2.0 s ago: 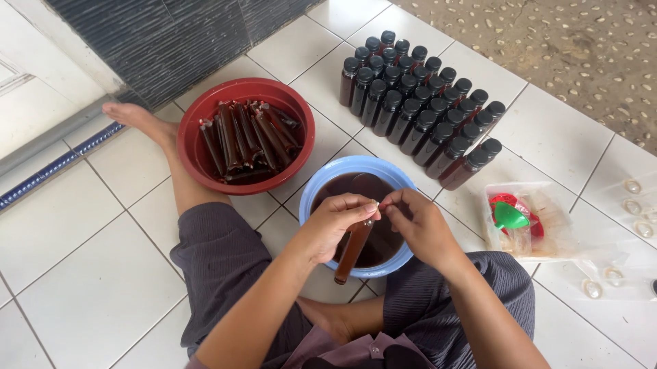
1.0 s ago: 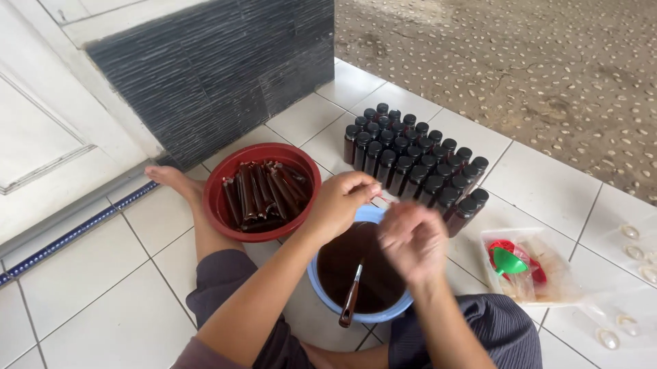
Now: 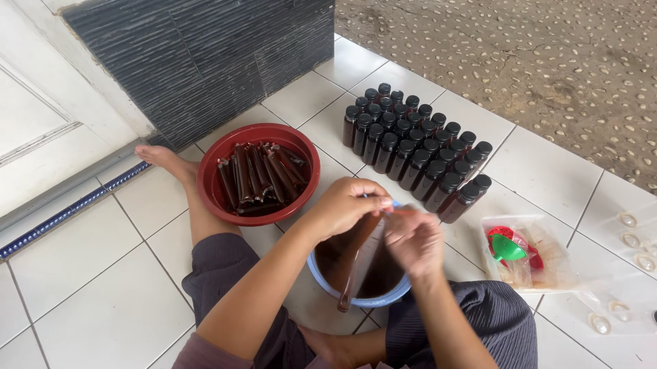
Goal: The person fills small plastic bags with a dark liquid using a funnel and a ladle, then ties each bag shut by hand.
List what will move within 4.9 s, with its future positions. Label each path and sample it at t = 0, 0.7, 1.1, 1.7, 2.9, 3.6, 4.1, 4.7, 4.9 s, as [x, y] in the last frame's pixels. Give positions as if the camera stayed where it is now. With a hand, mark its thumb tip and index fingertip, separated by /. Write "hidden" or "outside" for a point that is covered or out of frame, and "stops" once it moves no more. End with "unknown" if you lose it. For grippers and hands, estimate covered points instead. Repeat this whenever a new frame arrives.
filled plastic tube bag of dark liquid: [360, 251] [404, 242] [403, 247] [381, 174] [356, 273] [355, 252] [350, 252] [367, 252] [364, 254]
left hand: [389, 202]/[393, 203] [400, 201]/[406, 202] [408, 202]/[413, 203] [374, 191]/[378, 193] [358, 223]/[362, 228] [347, 231]/[355, 237] [342, 224]/[349, 231] [362, 238]/[365, 243] [360, 239]/[362, 244]
right hand: [407, 219]/[420, 223] [399, 216]/[407, 232] [398, 209]/[405, 220] [417, 224]/[415, 232] [367, 252]/[368, 249] [356, 258]/[362, 255] [354, 270]/[373, 271] [374, 253]/[367, 242] [365, 250]/[365, 242]

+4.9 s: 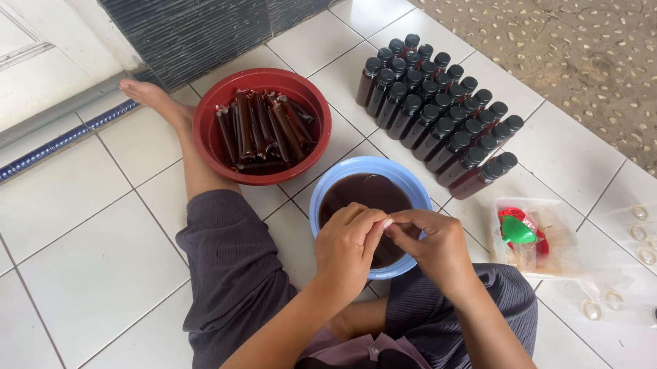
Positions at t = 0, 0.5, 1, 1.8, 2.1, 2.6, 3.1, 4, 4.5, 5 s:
filled plastic tube bag of dark liquid: [383, 232] [374, 235] [376, 236] [378, 239] [377, 240] [341, 191] [307, 120] stops
clear narrow plastic bag: hidden hidden hidden hidden hidden hidden hidden hidden [528, 258] [538, 225]
left hand: [383, 216]/[385, 223] [382, 209]/[380, 212] [384, 213]/[379, 217] [398, 216]/[400, 194] [380, 193]/[374, 177] [342, 187]/[350, 189] [305, 143]/[299, 131] [357, 233]/[364, 229] [386, 249]/[396, 247] [407, 244]/[414, 238]
right hand: [383, 227]/[384, 219] [393, 215]/[394, 214] [393, 215]/[392, 218] [398, 202]/[400, 201] [395, 190]/[398, 183] [351, 229]/[354, 208] [375, 229]/[370, 217] [545, 247]/[538, 236] [536, 266]/[536, 267] [561, 234]/[552, 221]

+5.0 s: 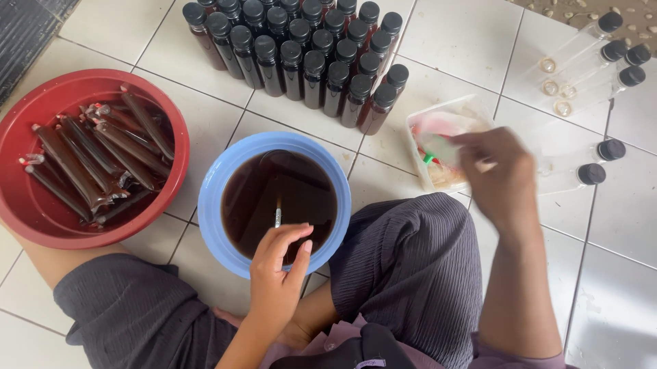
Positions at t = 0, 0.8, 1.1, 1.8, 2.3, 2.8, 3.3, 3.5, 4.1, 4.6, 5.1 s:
clear narrow plastic bag: [441, 149] [306, 258] [263, 233] [258, 239] [260, 250] [256, 237] [238, 260] [218, 274] hidden hidden hidden
green plastic funnel: [430, 157] [430, 157] [430, 157] [418, 120] [313, 187] [278, 212] [245, 212] [234, 206] [227, 209] [219, 214] [221, 210]
metal ladle with brown handle: [277, 220] [277, 220] [277, 220] [277, 220] [277, 220] [277, 220] [277, 220] [277, 220] [302, 227] [304, 208] [310, 247]
left hand: [305, 243]/[312, 231] [305, 233]/[304, 226] [271, 230]/[263, 230] [264, 230]/[254, 231] [272, 236]/[258, 237] [269, 240]/[254, 219] [252, 239]/[242, 225] [231, 233]/[219, 223] [219, 232]/[212, 229] [214, 232]/[206, 228] [210, 238]/[205, 231]
right hand: [467, 149]/[454, 139] [336, 195]/[337, 179] [440, 155]/[460, 126] [436, 135]/[440, 134] [336, 225]/[345, 219] [299, 262]/[295, 259] [242, 288]/[224, 267] [305, 217]/[288, 208] [308, 244]/[296, 229] [305, 236]/[297, 221] [330, 278]/[318, 267]

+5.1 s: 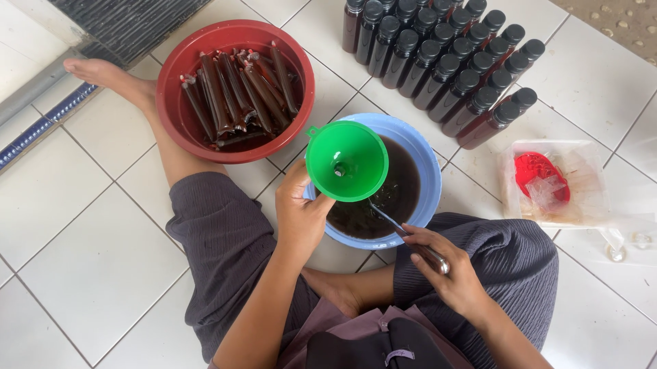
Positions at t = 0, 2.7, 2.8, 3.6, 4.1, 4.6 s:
green plastic funnel: [347, 161] [377, 131] [375, 131] [361, 113] [354, 120] [354, 121]
metal ladle with brown handle: [395, 225] [539, 167] [536, 170] [570, 134] [423, 191] [427, 197]
left hand: [338, 179]/[339, 171] [372, 150]/[368, 139] [370, 148]/[368, 136] [356, 141]/[355, 127] [352, 149]/[350, 135] [349, 147]/[347, 140]
right hand: [413, 256]/[404, 243] outside outside/[647, 269] [608, 325]/[643, 241] [437, 228]/[432, 217] [473, 202]/[464, 199]

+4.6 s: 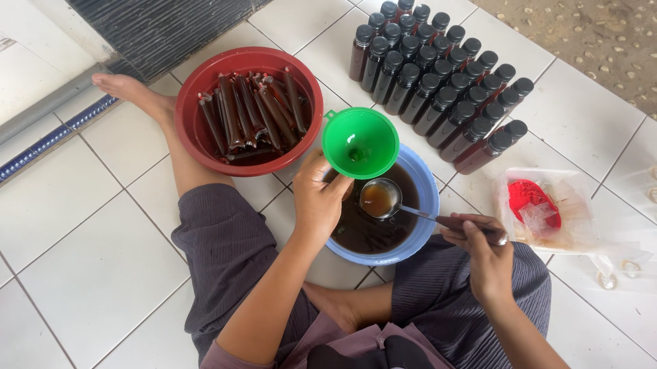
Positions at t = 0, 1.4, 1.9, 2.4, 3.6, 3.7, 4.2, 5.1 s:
clear narrow plastic bag: [348, 191] [361, 190] [361, 188] [360, 190] [350, 188] [351, 187] [347, 188] [355, 187]
green plastic funnel: [360, 142] [383, 142] [384, 141] [380, 142] [364, 135] [363, 136] [359, 137] [373, 139]
metal ladle with brown handle: [426, 215] hidden hidden [516, 142] [424, 199] [419, 203] [435, 206] [513, 129]
left hand: [355, 166]/[354, 159] [374, 166]/[375, 154] [374, 165]/[374, 152] [374, 163]/[373, 152] [357, 162]/[358, 153] [356, 163]/[357, 152] [353, 162]/[354, 154] [364, 166]/[365, 152]

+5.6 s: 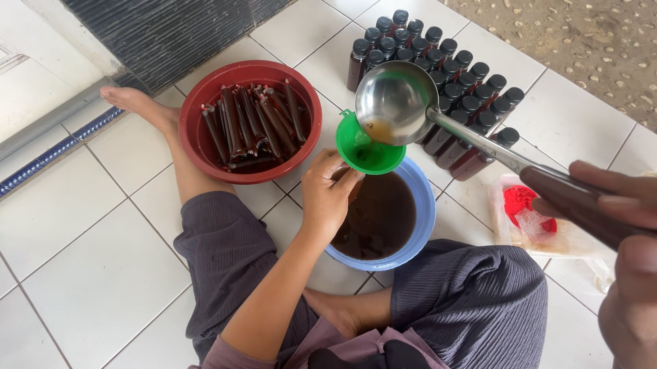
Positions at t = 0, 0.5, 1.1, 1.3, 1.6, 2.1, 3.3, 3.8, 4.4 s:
green plastic funnel: [370, 146] [368, 142] [357, 141] [355, 142] [355, 143] [357, 146] [367, 144] [353, 153] [329, 165]
metal ladle with brown handle: [488, 147] [468, 165] [433, 206] [415, 216] [434, 211] [497, 165] [496, 133] [474, 177] [519, 222]
left hand: [360, 169]/[364, 158] [359, 165]/[363, 157] [351, 165]/[352, 158] [350, 166]/[351, 157] [351, 163]/[350, 158] [351, 171]/[352, 162] [359, 168]/[361, 160] [350, 174]/[349, 163] [334, 186]/[331, 186]
right hand: [650, 245]/[603, 203] [552, 299]/[539, 258] [443, 241]/[441, 230] [423, 242]/[422, 235] [470, 222]/[465, 220] [628, 184]/[586, 182] outside/[628, 149] [553, 186]/[527, 188] [547, 282]/[537, 271]

